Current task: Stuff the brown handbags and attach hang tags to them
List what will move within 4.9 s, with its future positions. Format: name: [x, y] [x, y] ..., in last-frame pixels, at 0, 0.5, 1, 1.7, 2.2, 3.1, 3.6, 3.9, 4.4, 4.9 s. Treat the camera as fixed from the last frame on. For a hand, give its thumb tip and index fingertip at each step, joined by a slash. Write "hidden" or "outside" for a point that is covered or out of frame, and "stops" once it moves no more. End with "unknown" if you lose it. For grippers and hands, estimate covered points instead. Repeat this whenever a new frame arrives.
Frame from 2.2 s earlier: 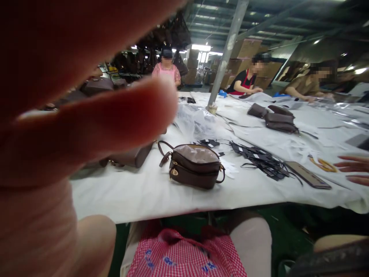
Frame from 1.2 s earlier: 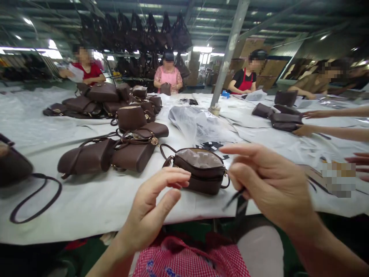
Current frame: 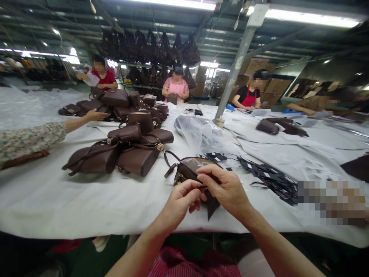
small brown zippered handbag: [193, 174] [193, 174] [194, 185] [194, 185] [197, 185] [200, 184] stops
black hang tag with gold lettering: [212, 205] [217, 212] [189, 180] [189, 177] [189, 176] [187, 176] [185, 182] [185, 181] [189, 180] [190, 187]
left hand: [201, 189]/[204, 192] [193, 186]/[191, 197] [180, 179]/[180, 169] [180, 162]/[185, 165] [176, 159]/[180, 164] [173, 174]/[174, 174] [171, 164]/[171, 167] [176, 163]/[174, 164] [176, 165]/[174, 166] [170, 162]/[168, 162]
right hand: [201, 175]/[196, 175] [197, 190]/[191, 194] [181, 161]/[182, 166] [180, 158]/[184, 161] [182, 158]/[184, 160] [183, 163]/[180, 161] [177, 163]/[175, 166] [177, 164]/[177, 166] [179, 159]/[180, 163] [197, 185]/[185, 185]

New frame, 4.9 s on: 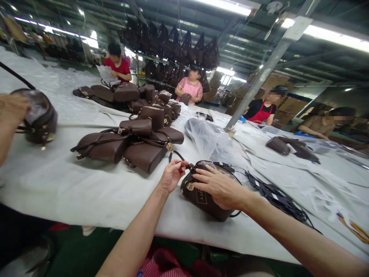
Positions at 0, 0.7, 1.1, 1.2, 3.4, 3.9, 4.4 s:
small brown zippered handbag: [210, 194] [213, 193] [216, 194] [217, 194] [315, 263] stops
black hang tag with gold lettering: [199, 195] hidden hidden hidden hidden hidden [183, 201]
left hand: [182, 165]/[180, 164] [176, 161]/[173, 162] [181, 165]/[176, 167] [180, 167]/[178, 167] unknown
right hand: [208, 194]/[195, 191] [190, 166]/[186, 166] [185, 166]/[183, 167] [184, 167]/[183, 167] [186, 93]/[186, 61] unknown

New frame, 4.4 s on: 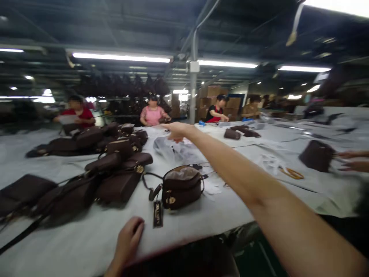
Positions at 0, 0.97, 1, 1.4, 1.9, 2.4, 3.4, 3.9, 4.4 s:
small brown zippered handbag: [182, 189] [171, 183] [171, 183] [172, 185] [166, 189] [154, 186] [141, 185] [149, 186] [155, 186]
black hang tag with gold lettering: [158, 214] [156, 215] [156, 213] [156, 215] [155, 218] [147, 215] [144, 212] [148, 214] [149, 214]
left hand: [144, 222]/[145, 226] [151, 193]/[155, 188] [153, 191]/[157, 186] [153, 181]/[154, 183] [146, 181]/[145, 183] [158, 157]/[159, 158] [148, 153]/[151, 157] [150, 169]/[154, 174] [152, 173]/[155, 176]
right hand: [169, 144]/[165, 136] [191, 186]/[184, 169] [191, 186]/[183, 171] [192, 185]/[188, 180] [191, 184]/[187, 181] [163, 153]/[152, 144] [141, 147]/[147, 149] [144, 144]/[144, 145] [146, 143]/[145, 143]

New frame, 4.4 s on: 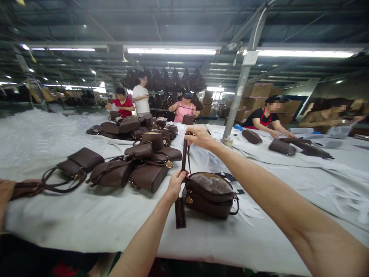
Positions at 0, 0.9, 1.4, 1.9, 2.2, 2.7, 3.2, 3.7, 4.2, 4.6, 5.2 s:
small brown zippered handbag: [209, 196] [206, 195] [205, 194] [202, 194] [198, 194] [200, 194] [198, 192] [198, 196] [194, 198] [186, 191] [186, 190]
black hang tag with gold lettering: [180, 213] [178, 212] [177, 214] [175, 211] [171, 216] [174, 215] [171, 210] [170, 210] [169, 210] [162, 213] [155, 206]
left hand: [187, 171]/[188, 175] [184, 175]/[186, 171] [184, 173]/[187, 174] [187, 152]/[188, 154] [177, 154]/[178, 154] [181, 132]/[178, 139] [166, 136]/[165, 140] [179, 136]/[188, 141] [181, 147]/[179, 149] [168, 146]/[164, 150] [177, 149]/[175, 155]
right hand: [185, 138]/[185, 138] [202, 147]/[205, 150] [197, 137]/[198, 140] [196, 148]/[200, 145] [210, 140]/[212, 145] [228, 132]/[230, 140] [277, 154]/[264, 150] [184, 158]/[187, 152] [176, 160]/[173, 162] [212, 173]/[213, 180] [215, 157]/[208, 153]

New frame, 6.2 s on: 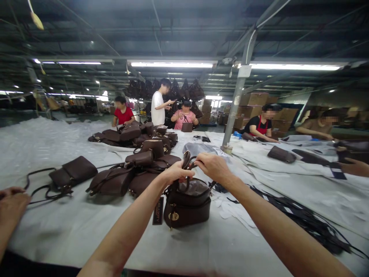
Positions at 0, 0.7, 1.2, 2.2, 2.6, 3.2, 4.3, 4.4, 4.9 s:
black hang tag with gold lettering: [158, 211] [165, 208] [168, 206] [165, 208] [166, 212] [165, 212] hidden hidden hidden
white paper strip: hidden hidden hidden [237, 193] [199, 182] [208, 197] [195, 189] [197, 190] [194, 176]
left hand: [195, 174]/[192, 170] [193, 178]/[193, 176] [195, 176]/[191, 177] [191, 169]/[186, 171] [196, 174]/[193, 176] [189, 169]/[186, 171] [192, 174]/[195, 170] [191, 172]/[196, 171] [191, 171]/[193, 174]
right hand: [197, 162]/[199, 164] [196, 166]/[193, 165] [243, 215]/[245, 215] [242, 202]/[244, 209] [199, 183]/[199, 189] [199, 181]/[199, 178] [190, 167]/[194, 174] [189, 167]/[194, 174] [190, 178]/[194, 177]

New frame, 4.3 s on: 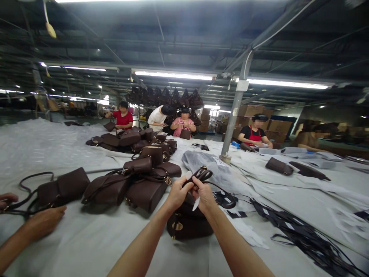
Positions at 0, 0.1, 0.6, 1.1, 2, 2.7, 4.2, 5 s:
white paper strip: [196, 201] [198, 201] [195, 186] [196, 188] [195, 188] [196, 187] [195, 187] hidden
left hand: [193, 184]/[196, 180] [193, 182]/[197, 181] [192, 181]/[194, 184] [192, 184]/[194, 187] [194, 187]/[195, 190] stops
right hand: [191, 176]/[195, 184] [191, 177]/[195, 184] [191, 188]/[195, 187] [198, 190]/[194, 191] [195, 186]/[196, 181] [196, 183]/[197, 182] [197, 185]/[198, 182] [197, 179]/[196, 182]

